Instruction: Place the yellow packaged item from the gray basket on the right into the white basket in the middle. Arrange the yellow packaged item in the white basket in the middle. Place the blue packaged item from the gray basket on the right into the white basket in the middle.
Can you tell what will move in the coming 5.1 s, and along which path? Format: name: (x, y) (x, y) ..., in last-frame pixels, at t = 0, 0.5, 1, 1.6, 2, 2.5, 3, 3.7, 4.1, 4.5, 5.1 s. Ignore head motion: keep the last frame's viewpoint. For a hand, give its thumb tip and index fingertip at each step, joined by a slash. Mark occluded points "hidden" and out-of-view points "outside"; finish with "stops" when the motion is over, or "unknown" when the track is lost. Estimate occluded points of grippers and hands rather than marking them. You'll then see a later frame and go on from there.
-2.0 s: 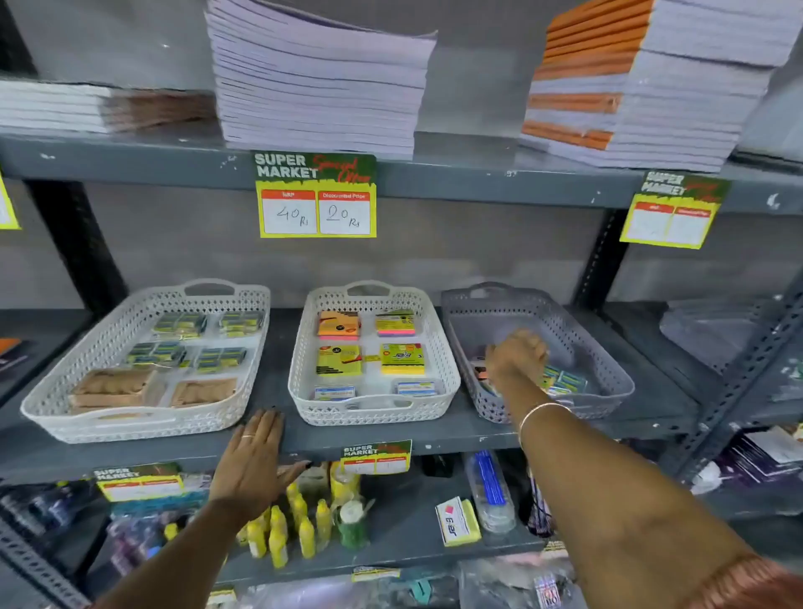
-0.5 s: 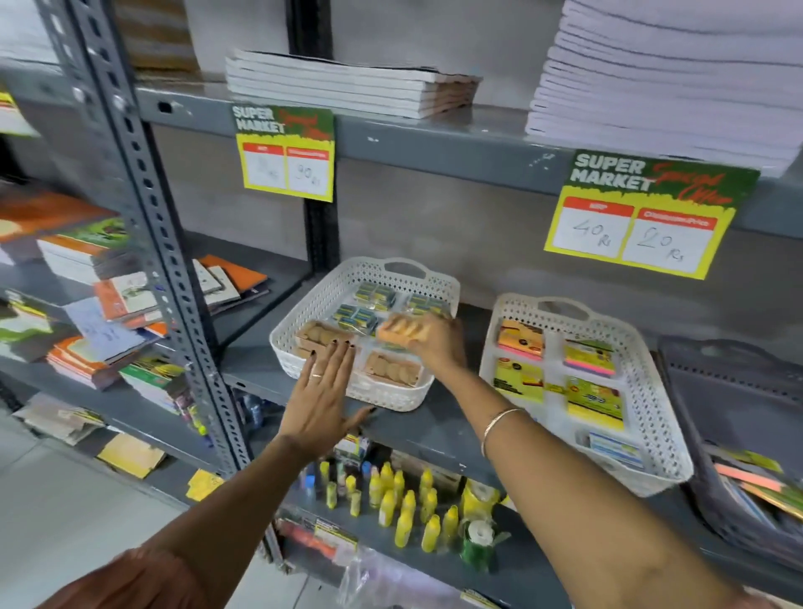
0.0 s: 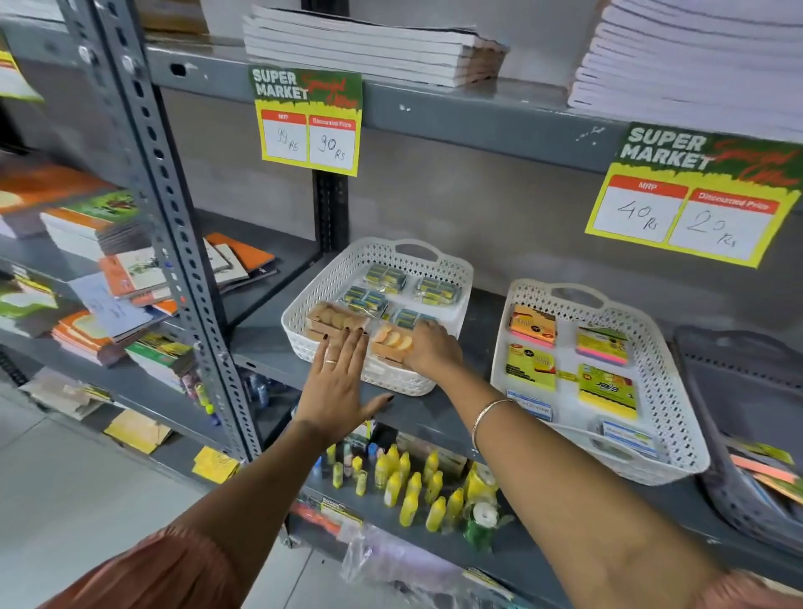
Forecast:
pink and white sticky note pack: (763, 468) (763, 468) (763, 468) (746, 416) (613, 343) (609, 374) (620, 388) stops
clear box with blue label: hidden hidden hidden (762, 488) (762, 488) (762, 488) hidden hidden (703, 358) (638, 404) (649, 430)
left hand: (392, 391)/(360, 331) (461, 422)/(434, 367) (508, 457)/(468, 395) (508, 451)/(466, 400) (505, 451)/(464, 402) stops
right hand: (398, 352)/(419, 326) (554, 316)/(569, 298) (749, 454)/(782, 448) (738, 401)/outside (598, 347)/(654, 356) (587, 386)/(641, 386) (710, 378)/(720, 372) (749, 472)/(770, 466) (662, 364)/(680, 358) (625, 422)/(617, 393) (624, 381)/(636, 366)

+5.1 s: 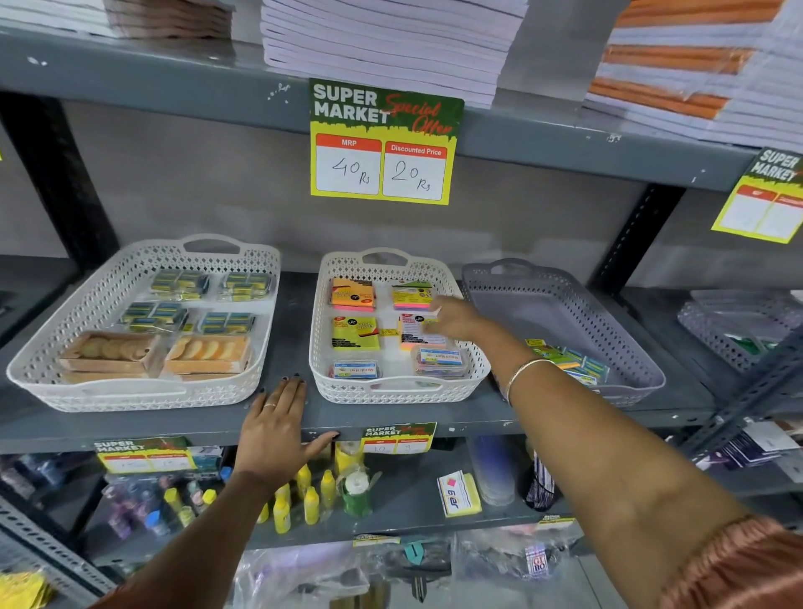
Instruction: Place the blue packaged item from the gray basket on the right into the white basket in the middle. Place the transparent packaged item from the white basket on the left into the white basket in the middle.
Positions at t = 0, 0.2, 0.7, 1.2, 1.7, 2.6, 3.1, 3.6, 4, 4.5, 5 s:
yellow-green sticky note pack: (556, 357) (556, 357) (525, 319) (499, 288) (353, 298) (347, 330) (356, 327) stops
clear box with blue label: (575, 381) (575, 381) (575, 381) (575, 381) (575, 381) (575, 381) (516, 347) (457, 314) (404, 284) (345, 355) (354, 355)
left hand: (336, 419)/(294, 396) (336, 419)/(294, 398) (337, 420)/(296, 390) (336, 422)/(299, 378) (335, 429)/(299, 383) (334, 428)/(297, 391) (336, 420)/(295, 395) (336, 418)/(294, 396) (337, 419)/(297, 389) (335, 423)/(298, 381) (399, 413)/(358, 359)
right hand: (426, 322)/(435, 307) (491, 310)/(500, 302) (524, 361)/(557, 352) (471, 298)/(528, 287) (332, 308)/(386, 291) (345, 306)/(386, 301) (535, 360)/(550, 354) (544, 362)/(555, 349) (391, 307)/(394, 290) (334, 372)/(328, 341) (448, 311)/(453, 291)

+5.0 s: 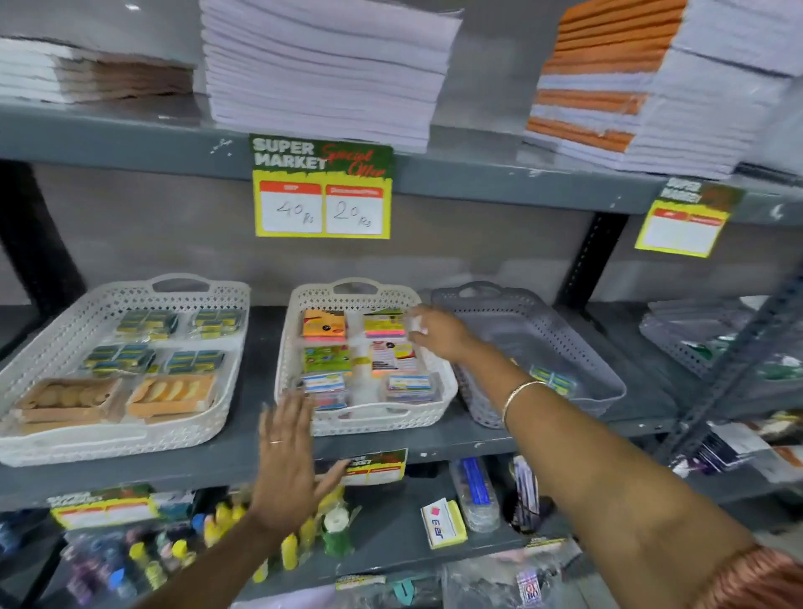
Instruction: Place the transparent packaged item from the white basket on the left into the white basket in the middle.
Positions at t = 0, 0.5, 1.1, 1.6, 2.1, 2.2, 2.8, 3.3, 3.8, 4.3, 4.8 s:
clear pack of green-blue clips: (552, 380) (540, 376) (519, 355) (306, 275) (169, 346) (176, 348) (179, 357) (179, 356) (179, 356) (181, 358) (190, 358)
left hand: (366, 442)/(325, 390) (452, 439)/(413, 396) (450, 435)/(420, 380) (215, 406)/(163, 358) (73, 447)/(30, 388) (78, 447)/(39, 398) (60, 410)/(39, 375) (80, 429)/(103, 384) (121, 357)/(116, 318) (118, 384)/(141, 345) (318, 371)/(319, 326)
right hand: (414, 336)/(420, 316) (547, 386)/(555, 361) (517, 370)/(539, 353) (296, 298)/(314, 276) (158, 357)/(180, 325) (167, 368)/(190, 335) (159, 360)/(179, 328) (159, 422)/(157, 375) (172, 356)/(189, 334) (191, 377)/(189, 345) (371, 344)/(370, 340)

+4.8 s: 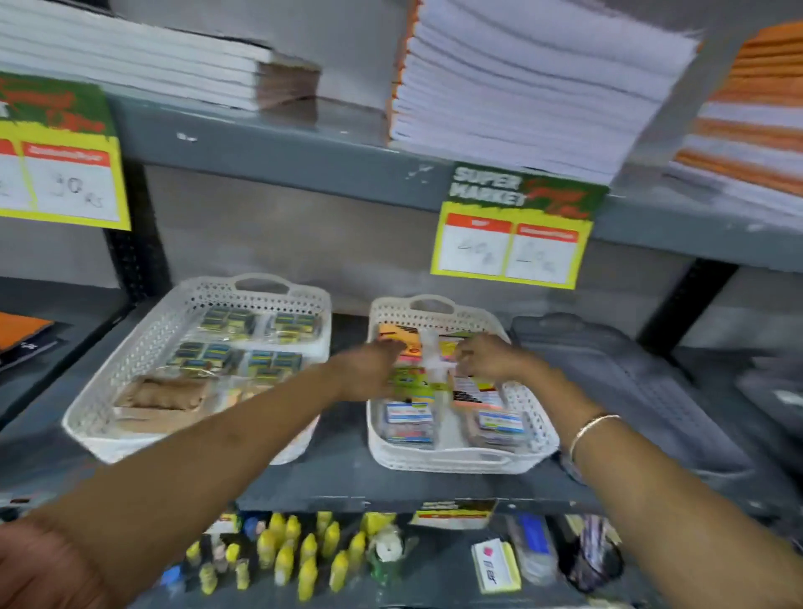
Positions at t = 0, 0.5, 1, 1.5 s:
left hand: (411, 400)/(411, 350) (415, 438)/(422, 401) (425, 389)/(416, 353) (401, 403)/(408, 365)
right hand: (463, 375)/(458, 369) (484, 438)/(476, 405) (472, 384)/(475, 349) (471, 413)/(462, 368)

